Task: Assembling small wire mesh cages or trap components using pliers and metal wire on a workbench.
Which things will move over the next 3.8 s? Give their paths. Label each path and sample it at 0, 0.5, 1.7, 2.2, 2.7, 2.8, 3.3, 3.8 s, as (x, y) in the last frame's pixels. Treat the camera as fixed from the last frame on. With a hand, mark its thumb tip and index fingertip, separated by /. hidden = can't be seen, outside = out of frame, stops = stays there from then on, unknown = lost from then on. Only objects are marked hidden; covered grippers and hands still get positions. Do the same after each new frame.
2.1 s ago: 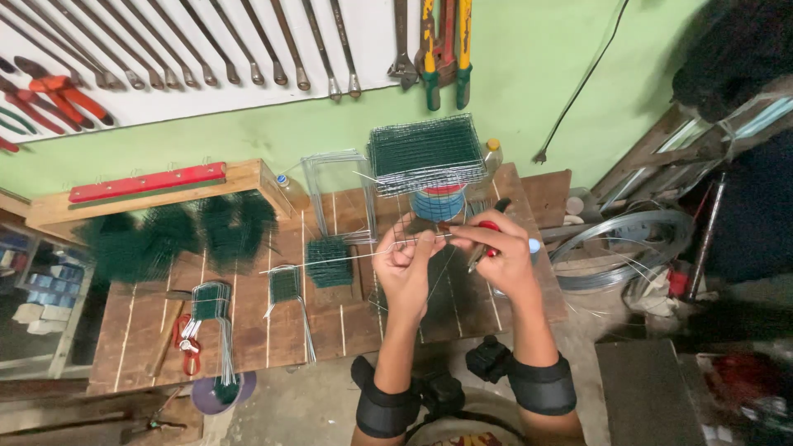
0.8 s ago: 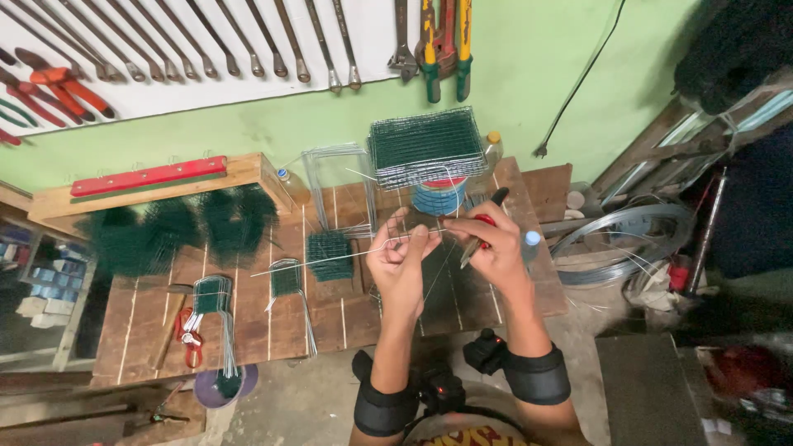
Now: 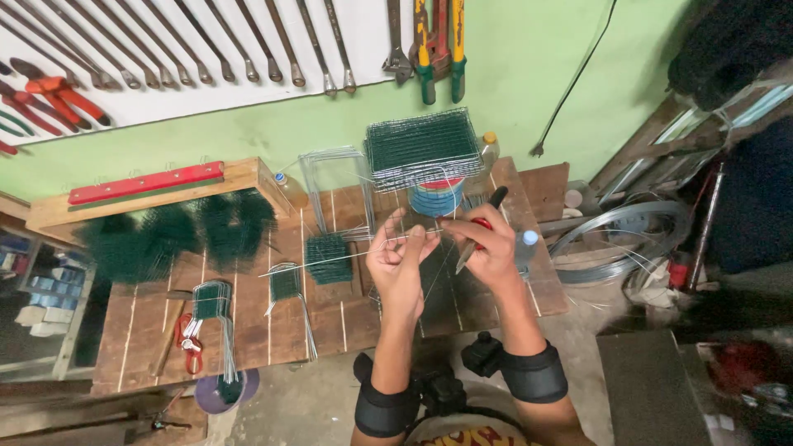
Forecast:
bent wire frame with mesh piece: (406, 217) (406, 216) (407, 214) (405, 212) (398, 211) (395, 210) (390, 219) (392, 220)
red and black handled pliers: (480, 229) (484, 233) (473, 234) (473, 236) (465, 239) (460, 240) hidden hidden
left hand: (420, 229)/(405, 209) (422, 230)/(407, 208) (423, 232)/(403, 211) (418, 231)/(401, 210) (422, 231)/(401, 216) (419, 230)/(397, 217) (408, 230)/(385, 220) (410, 230)/(386, 221)
right hand: (458, 235)/(446, 219) (459, 234)/(452, 225) (448, 231)/(452, 232) (445, 231)/(449, 227) (439, 231)/(440, 227) (442, 236)/(438, 223) (433, 233)/(430, 226) (433, 231)/(434, 229)

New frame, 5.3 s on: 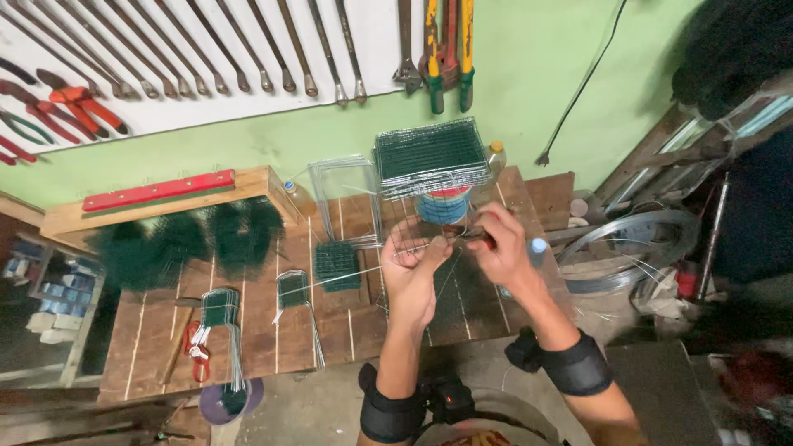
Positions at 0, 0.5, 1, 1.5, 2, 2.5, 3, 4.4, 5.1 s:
bent wire frame with mesh piece: (415, 232) (414, 241) (438, 256) (439, 259) (419, 254) (414, 252) (417, 249) (428, 213) (397, 199)
red and black handled pliers: (477, 234) (463, 240) (466, 278) (464, 282) (454, 265) (470, 255) (488, 252) (483, 239) (458, 209)
left hand: (441, 241)/(417, 215) (437, 243)/(414, 241) (441, 249)/(434, 254) (449, 255)/(435, 257) (442, 255)/(429, 258) (444, 259)/(420, 265) (444, 264)/(421, 246) (447, 235)/(426, 209) (397, 232)/(363, 209)
right hand: (460, 248)/(477, 230) (459, 251)/(455, 264) (469, 246)/(460, 277) (466, 249)/(459, 281) (458, 256)/(456, 282) (463, 262)/(464, 254) (465, 266)/(477, 249) (473, 241)/(476, 236) (443, 217)/(430, 201)

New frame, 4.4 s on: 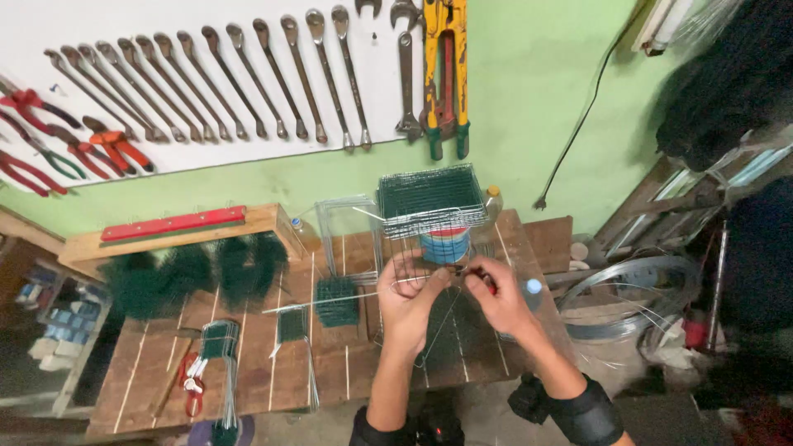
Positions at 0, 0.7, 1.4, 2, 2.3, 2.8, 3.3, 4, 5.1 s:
bent wire frame with mesh piece: (425, 250) (395, 237) (386, 229) (380, 232) (379, 233) (375, 228) (384, 231) (384, 247) (344, 249)
red and black handled pliers: (478, 275) (452, 246) (435, 261) (428, 259) (426, 259) (427, 266) (436, 264) (432, 277) (398, 285)
left hand: (442, 270)/(423, 246) (396, 268)/(365, 246) (388, 261)/(384, 251) (387, 260)/(378, 241) (386, 262)/(377, 241) (383, 260)/(376, 241) (392, 258)/(377, 238) (393, 273)/(386, 257) (364, 269)/(353, 258)
right hand: (469, 277)/(472, 273) (438, 254)/(426, 238) (415, 273)/(403, 252) (413, 276)/(401, 252) (411, 273)/(400, 252) (403, 259)/(404, 248) (406, 258)/(417, 250) (405, 272)/(408, 266) (387, 288)/(390, 287)

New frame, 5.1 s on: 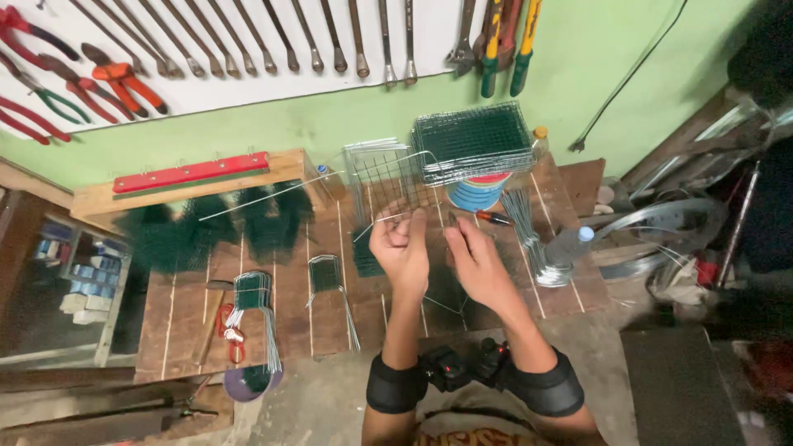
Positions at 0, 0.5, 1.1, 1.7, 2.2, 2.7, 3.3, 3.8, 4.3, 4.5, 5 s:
bent wire frame with mesh piece: (394, 186) (404, 175) (413, 197) (411, 186) (418, 203) (427, 176) (429, 181) (433, 182) (429, 188) (428, 195) (432, 207)
red and black handled pliers: (455, 227) (446, 212) (449, 224) (453, 218) (450, 235) (475, 215) (501, 188) (501, 182) (480, 201) (477, 214) (489, 211)
left hand: (418, 209)/(404, 197) (430, 208)/(418, 203) (434, 211)/(432, 205) (435, 211)/(431, 202) (435, 208)/(430, 199) (436, 208)/(426, 188) (446, 211)/(442, 194) (449, 213)/(445, 196) (445, 215)/(440, 200) (444, 216)/(436, 205) (448, 222)/(439, 205)
right hand: (444, 230)/(442, 229) (452, 224)/(454, 212) (454, 216)/(449, 242) (455, 220)/(451, 236) (456, 214)/(455, 244) (458, 215)/(468, 210) (468, 216)/(483, 179) (470, 219)/(481, 180) (456, 216)/(470, 196) (454, 219)/(467, 211) (456, 222)/(472, 199)

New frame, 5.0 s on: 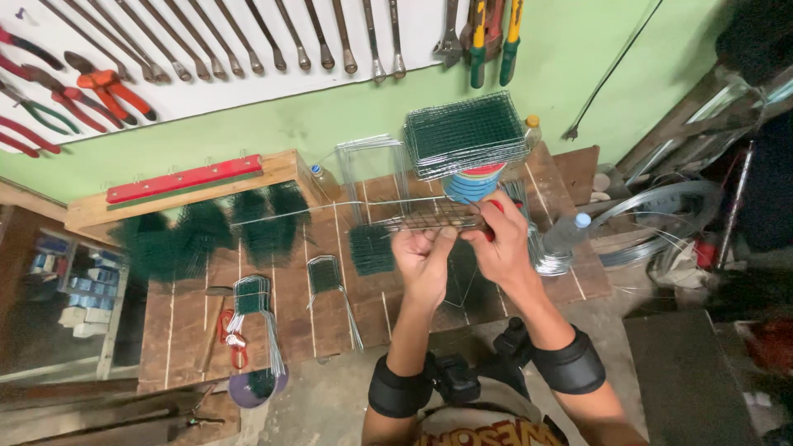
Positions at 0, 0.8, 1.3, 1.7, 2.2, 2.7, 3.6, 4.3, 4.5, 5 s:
bent wire frame with mesh piece: (434, 214) (431, 221) (417, 214) (408, 180) (433, 189) (424, 206) (456, 181) (458, 187) stops
red and black handled pliers: (491, 216) (483, 224) (457, 239) (461, 250) (486, 199) (478, 200) (501, 206) (499, 220) (497, 226) (499, 227)
left hand: (451, 229)/(441, 212) (453, 228)/(449, 218) (448, 219)/(447, 217) (423, 211)/(413, 198) (409, 227)/(392, 192) (389, 206)/(387, 194) (472, 212)/(464, 185) (458, 213)/(453, 194) stops
right hand: (459, 228)/(473, 205) (463, 227)/(466, 225) (461, 226)/(457, 255) (458, 229)/(453, 243) (485, 175)/(466, 174) (465, 193)/(473, 183) (488, 196)/(483, 197) (482, 211)/(474, 212) (484, 210)/(474, 209) (469, 222)/(468, 209)

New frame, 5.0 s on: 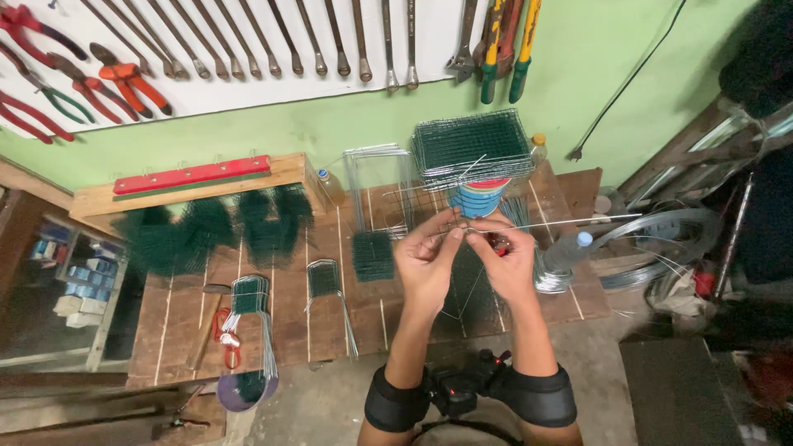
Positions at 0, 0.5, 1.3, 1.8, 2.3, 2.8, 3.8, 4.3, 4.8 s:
bent wire frame with mesh piece: (456, 204) (457, 214) (457, 215) (463, 224) (469, 233) (476, 237) (452, 215) (447, 213) (433, 205)
red and black handled pliers: (499, 244) (505, 244) (502, 241) (501, 239) (499, 241) (500, 246) (504, 212) (502, 208) (485, 214)
left hand: (457, 233)/(452, 209) (462, 236)/(462, 220) (462, 233)/(461, 219) (467, 240)/(469, 228) (470, 243)/(477, 235) (472, 244)/(484, 238) (459, 239)/(453, 214) (460, 238)/(454, 215) (446, 231)/(440, 210)
right hand: (470, 238)/(469, 225) (474, 237)/(475, 231) (473, 233)/(472, 230) (483, 232)/(481, 240) (489, 235)/(485, 245) (494, 232)/(487, 245) (474, 233)/(489, 206) (469, 237)/(490, 210) (452, 228)/(471, 212)

